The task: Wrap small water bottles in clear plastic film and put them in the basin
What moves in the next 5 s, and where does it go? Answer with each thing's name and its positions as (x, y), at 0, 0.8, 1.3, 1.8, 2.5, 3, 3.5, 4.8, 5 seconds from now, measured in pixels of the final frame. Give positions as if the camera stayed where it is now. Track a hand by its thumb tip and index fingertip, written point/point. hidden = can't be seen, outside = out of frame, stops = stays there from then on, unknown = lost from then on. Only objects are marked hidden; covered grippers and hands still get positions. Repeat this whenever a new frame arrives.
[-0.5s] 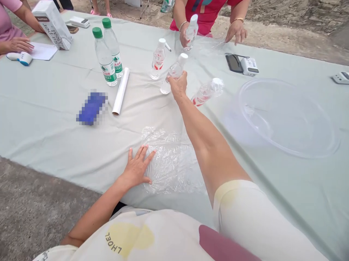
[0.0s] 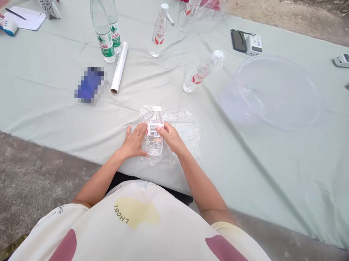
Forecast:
small water bottle with red label: (155, 132) (150, 136) (149, 135) (167, 132) (191, 140) (198, 144) (219, 150) (178, 150) (188, 136)
sheet of clear plastic film: (170, 136) (170, 136) (167, 137) (176, 138) (190, 139) (196, 143) (220, 147) (178, 150) (188, 136)
left hand: (148, 156)/(149, 123) (138, 153)/(135, 152) (137, 155)/(140, 156) (172, 160)/(175, 158) (209, 184)/(212, 184) (191, 149)/(184, 144) (193, 148)/(188, 149) (161, 133)/(158, 124) (164, 132)/(171, 134)
right hand: (156, 126)/(155, 129) (151, 122)/(155, 116) (146, 112)/(140, 112) (173, 116)/(166, 116) (183, 132)/(191, 123) (206, 140)/(216, 131) (225, 157)/(260, 141) (217, 143)/(219, 142) (228, 115)/(228, 115)

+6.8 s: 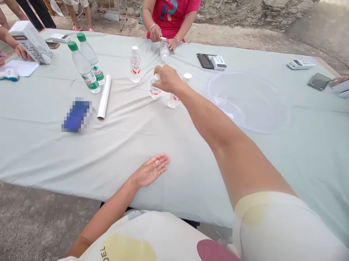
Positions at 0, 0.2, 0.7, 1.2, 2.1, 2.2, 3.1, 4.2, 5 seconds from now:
small water bottle with red label: (156, 86) (159, 114) (158, 130) stops
sheet of clear plastic film: hidden hidden hidden hidden (180, 174) (179, 178) (181, 177) (185, 180) (179, 186)
left hand: (159, 161)/(165, 156) (159, 161)/(165, 156) (160, 161)/(165, 155) (160, 161)/(165, 157) (165, 157)/(162, 156) (170, 164)/(165, 155) (167, 175)/(175, 173) (168, 178)/(171, 160) (161, 182)/(163, 153)
right hand: (152, 86)/(152, 78) (155, 109)/(157, 104) (208, 90)/(211, 96) unknown

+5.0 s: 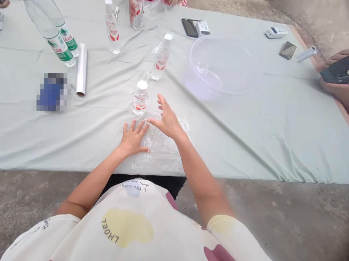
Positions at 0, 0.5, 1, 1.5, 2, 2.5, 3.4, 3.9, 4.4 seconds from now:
small water bottle with red label: (140, 98) (165, 101) (149, 137) (149, 137) (149, 138) (149, 137) (165, 133) (172, 137) (186, 138)
sheet of clear plastic film: (164, 144) (164, 144) (163, 144) (163, 144) (162, 145) (164, 145) (175, 133) (176, 134) (188, 138)
left hand: (149, 150)/(148, 124) (135, 130)/(135, 121) (140, 119)/(139, 119) (137, 120)/(139, 118) (135, 162)/(130, 162) (140, 162)/(141, 166) (181, 170)/(181, 162) (185, 188)/(189, 185) (176, 143)/(174, 140)
right hand: (149, 119)/(157, 96) (159, 104)/(159, 102) (144, 135)/(148, 139) (145, 136)/(153, 135) (147, 114)/(138, 112) (158, 118)/(151, 119) (179, 122)/(175, 118) (164, 143)/(173, 129) (184, 140)/(188, 132)

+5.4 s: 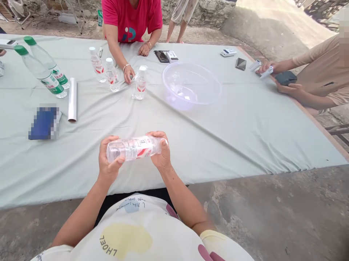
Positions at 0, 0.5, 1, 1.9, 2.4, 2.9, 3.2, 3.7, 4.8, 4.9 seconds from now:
small water bottle with red label: (135, 149) (142, 118) (142, 102) (141, 81) stops
sheet of clear plastic film: (135, 149) (142, 118) (142, 102) (142, 80) stops
sheet of clear plastic film: hidden hidden hidden (196, 68) (155, 142) (144, 146) (139, 143) (133, 146) (138, 141) (138, 141)
left hand: (124, 154)/(118, 139) (133, 140)/(140, 143) (134, 143)/(140, 144) (135, 144)/(140, 143) (153, 150)/(158, 151) (144, 146)/(144, 143) (125, 138)/(127, 141) (115, 146)/(113, 135) unknown
right hand: (163, 139)/(156, 135) (143, 101)/(147, 102) unknown

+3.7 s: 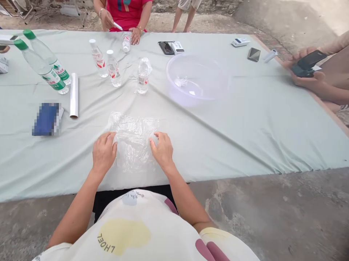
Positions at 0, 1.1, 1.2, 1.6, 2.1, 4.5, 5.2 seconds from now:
small water bottle with red label: (113, 69) (113, 69) (113, 69) (112, 81) (139, 142) (119, 140) (137, 133)
sheet of clear plastic film: (135, 143) (139, 138) (139, 138) (139, 138) (139, 138) (138, 136) (144, 133)
right hand: (150, 140)/(152, 134) (108, 79)/(125, 67) (106, 72)/(123, 59) (109, 76)/(115, 78) (136, 127)/(138, 135) (113, 122)/(110, 126) (137, 123)/(137, 122)

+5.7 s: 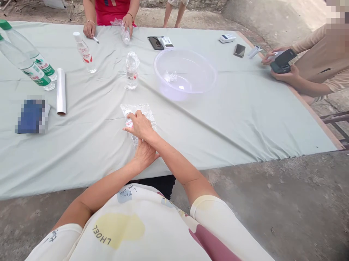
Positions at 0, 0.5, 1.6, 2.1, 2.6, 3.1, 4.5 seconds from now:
small water bottle with red label: (133, 126) (148, 125) (150, 124) (134, 137) (119, 144) (116, 95) (113, 81)
sheet of clear plastic film: (138, 125) (149, 128) (150, 125) (134, 138) (117, 144) (115, 95) (113, 81)
left hand: (160, 149)/(159, 134) (157, 181)/(163, 176) (142, 130)/(141, 128) (121, 133)/(120, 135) unknown
right hand: (124, 129)/(128, 119) (153, 122)/(151, 124) (150, 127)/(159, 119) (139, 127)/(138, 125) (104, 157)/(111, 139) (104, 75)/(112, 83) (70, 37)/(77, 43)

